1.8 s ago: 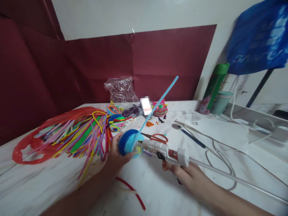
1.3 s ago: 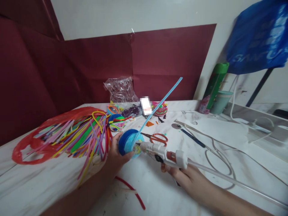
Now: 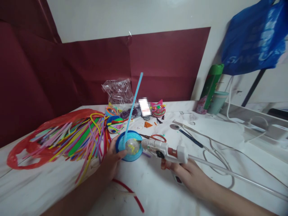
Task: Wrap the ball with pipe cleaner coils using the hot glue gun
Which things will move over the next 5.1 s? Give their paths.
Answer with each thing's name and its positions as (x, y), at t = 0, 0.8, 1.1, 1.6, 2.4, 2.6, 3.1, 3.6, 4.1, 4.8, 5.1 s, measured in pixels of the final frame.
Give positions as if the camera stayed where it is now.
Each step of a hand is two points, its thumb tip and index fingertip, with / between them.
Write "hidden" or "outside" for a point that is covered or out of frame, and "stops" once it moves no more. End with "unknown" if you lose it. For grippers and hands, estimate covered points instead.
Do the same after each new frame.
white hot glue gun: (165, 151) (165, 151) (165, 151) (165, 151) (165, 151) (165, 151) (166, 151) (165, 145) (170, 147) (170, 142) (170, 142)
left hand: (127, 149)/(123, 134) (128, 151)/(126, 134) (128, 150)/(125, 134) (126, 148)/(123, 134) (128, 150)/(124, 134) (125, 148)/(121, 133) (126, 150)/(124, 133) (127, 148)/(121, 135) (127, 149)/(121, 135) (133, 157)/(126, 137) (134, 158)/(127, 137)
right hand: (168, 161)/(163, 170) (166, 161)/(163, 170) (167, 161)/(163, 169) (168, 161)/(163, 169) (168, 162)/(163, 168) (168, 163)/(163, 170) (168, 162)/(163, 168) (170, 154)/(170, 157) (180, 152)/(178, 150) (144, 149)/(143, 152) (143, 150)/(144, 153)

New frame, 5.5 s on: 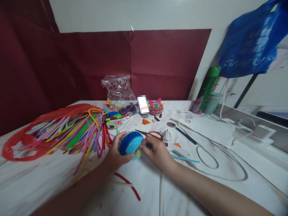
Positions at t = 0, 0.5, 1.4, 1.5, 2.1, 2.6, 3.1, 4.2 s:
right hand: (142, 146)/(142, 148) (142, 147)/(143, 148) (142, 149)/(143, 150) (141, 151)/(142, 151) (140, 149)/(142, 150) (140, 151)/(141, 152) stops

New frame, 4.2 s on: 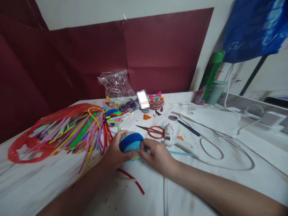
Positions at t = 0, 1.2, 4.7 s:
ball wrapped in blue pipe cleaners: (131, 145) (117, 131) (123, 135)
white hot glue gun: (168, 133) (168, 133) (176, 118)
left hand: (135, 150)/(127, 132) (109, 128)/(112, 123) (118, 130)/(117, 129)
right hand: (140, 149)/(141, 150) (131, 174)/(133, 171) (175, 124)/(172, 123)

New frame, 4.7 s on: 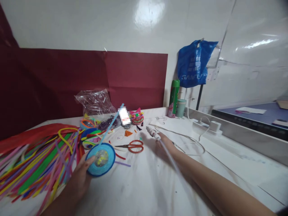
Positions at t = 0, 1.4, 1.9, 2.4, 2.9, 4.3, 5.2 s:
ball wrapped in blue pipe cleaners: (100, 159) (108, 165) (108, 166) (108, 166) (108, 166) (107, 165) (108, 168)
white hot glue gun: (153, 133) (133, 168) (133, 168) stops
left hand: (95, 154)/(94, 153) (108, 165)/(102, 153) (108, 167)/(102, 153) (108, 167)/(102, 153) (109, 167)/(103, 154) (105, 166)/(102, 152) (106, 171)/(103, 156)
right hand: (153, 139)/(152, 138) (138, 175)/(143, 182) (138, 174)/(144, 180) (138, 175)/(141, 180) (139, 174)/(139, 179) (140, 170)/(136, 172) (145, 176)/(141, 168)

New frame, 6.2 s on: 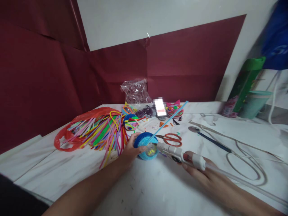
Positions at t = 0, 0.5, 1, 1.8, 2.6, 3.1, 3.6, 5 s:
right hand: (184, 163)/(180, 165) (184, 161)/(178, 163) (184, 161)/(185, 168) (184, 163)/(184, 168) (184, 163)/(186, 169) (184, 162)/(190, 169) (186, 161)/(189, 169) (185, 161)/(186, 167)

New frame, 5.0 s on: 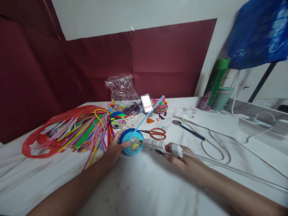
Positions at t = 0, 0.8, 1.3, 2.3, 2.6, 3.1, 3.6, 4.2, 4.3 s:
left hand: (130, 141)/(127, 130) (130, 141)/(127, 130) (134, 144)/(129, 131) (134, 145)/(130, 131) (133, 144)/(128, 130) (132, 144)/(128, 130) (129, 140)/(127, 130) stops

